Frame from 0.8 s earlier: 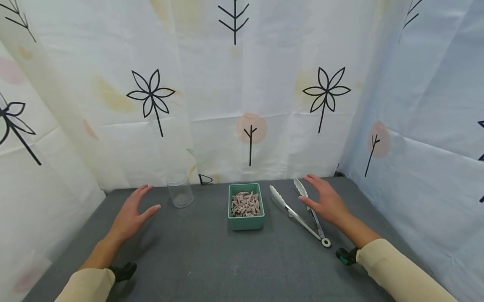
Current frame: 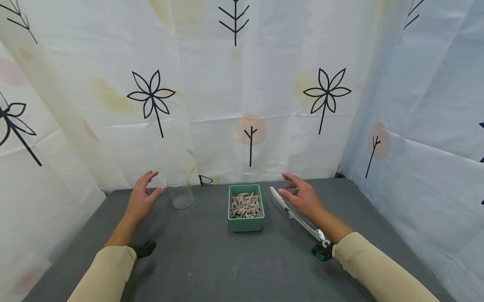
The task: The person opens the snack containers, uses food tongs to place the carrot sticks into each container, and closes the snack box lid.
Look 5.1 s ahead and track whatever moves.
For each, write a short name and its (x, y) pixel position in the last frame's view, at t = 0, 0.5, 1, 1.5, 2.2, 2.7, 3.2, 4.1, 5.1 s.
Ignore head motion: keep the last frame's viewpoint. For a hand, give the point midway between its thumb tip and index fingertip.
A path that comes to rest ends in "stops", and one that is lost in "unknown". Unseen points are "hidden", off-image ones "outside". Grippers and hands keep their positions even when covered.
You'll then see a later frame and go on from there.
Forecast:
clear plastic jar: (180, 194) (180, 194) (180, 194) (181, 193) (180, 195) (181, 197) (190, 202) (210, 207) (215, 210)
round translucent jar lid: (177, 179) (177, 179) (177, 179) (177, 178) (175, 180) (177, 182) (187, 186) (207, 191) (214, 193)
left hand: (159, 180) (165, 177) (171, 177) (172, 179) (172, 183) (174, 184) (185, 189) (206, 196) (212, 199)
right hand: (280, 184) (269, 193) (262, 203) (258, 208) stops

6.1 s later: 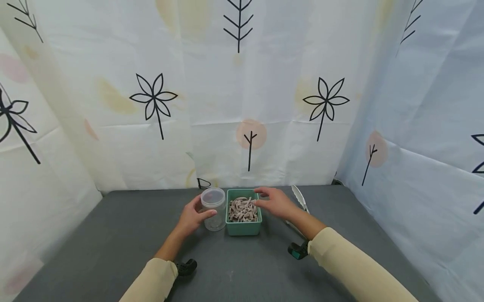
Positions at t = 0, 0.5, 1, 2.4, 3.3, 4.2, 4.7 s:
right hand: (251, 198) (231, 194) (215, 197) (207, 204) (208, 202) stops

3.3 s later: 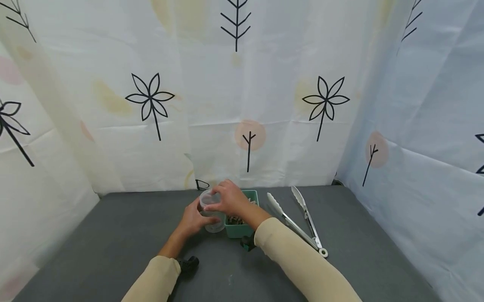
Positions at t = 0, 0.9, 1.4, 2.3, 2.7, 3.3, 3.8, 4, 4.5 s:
right hand: (206, 204) (210, 203) (207, 201) (209, 199) (209, 198) (204, 199) (206, 198) (207, 199) (201, 196)

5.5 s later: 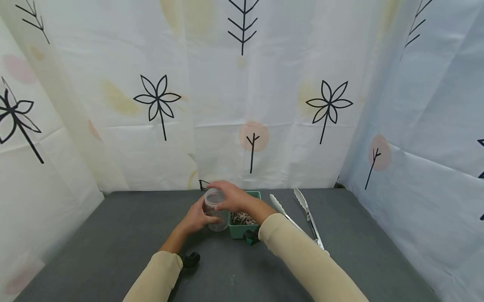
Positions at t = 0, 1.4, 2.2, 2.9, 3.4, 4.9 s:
round translucent jar lid: (215, 196) (221, 188) (240, 192) (249, 206) (253, 222) (250, 255)
left hand: (217, 207) (216, 207) (217, 205) (216, 201) stops
right hand: (208, 199) (215, 189) (233, 193) (244, 210) (247, 230) (248, 265)

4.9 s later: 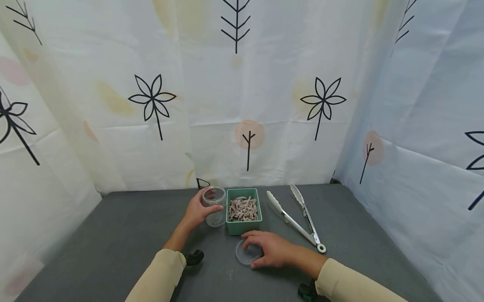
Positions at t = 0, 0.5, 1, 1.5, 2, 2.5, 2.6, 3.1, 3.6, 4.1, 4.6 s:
metal and white food tongs: (299, 219) (299, 219) (299, 219) (299, 219) (297, 218) (297, 219) (297, 219) (297, 215) (300, 211) (299, 203) (302, 192)
right hand: (246, 261) (253, 256) (274, 236) (290, 224) (299, 225) (306, 228) (306, 228) (312, 227) (320, 218) (319, 202) (316, 185)

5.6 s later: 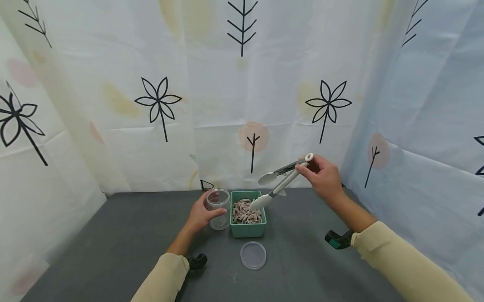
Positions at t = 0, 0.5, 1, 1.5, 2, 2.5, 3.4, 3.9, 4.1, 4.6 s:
metal and white food tongs: (284, 178) (269, 188) (261, 191) (262, 196) (265, 198) (268, 195) (266, 197) (269, 194) (272, 192) (277, 187)
small bunch of pale snack sticks: hidden hidden hidden hidden hidden hidden (241, 209) (240, 206) (239, 203) (243, 197)
right hand: (298, 164) (279, 176) (266, 179) (258, 192) (261, 195) (267, 193) (263, 196) (268, 193) (270, 190) (276, 184)

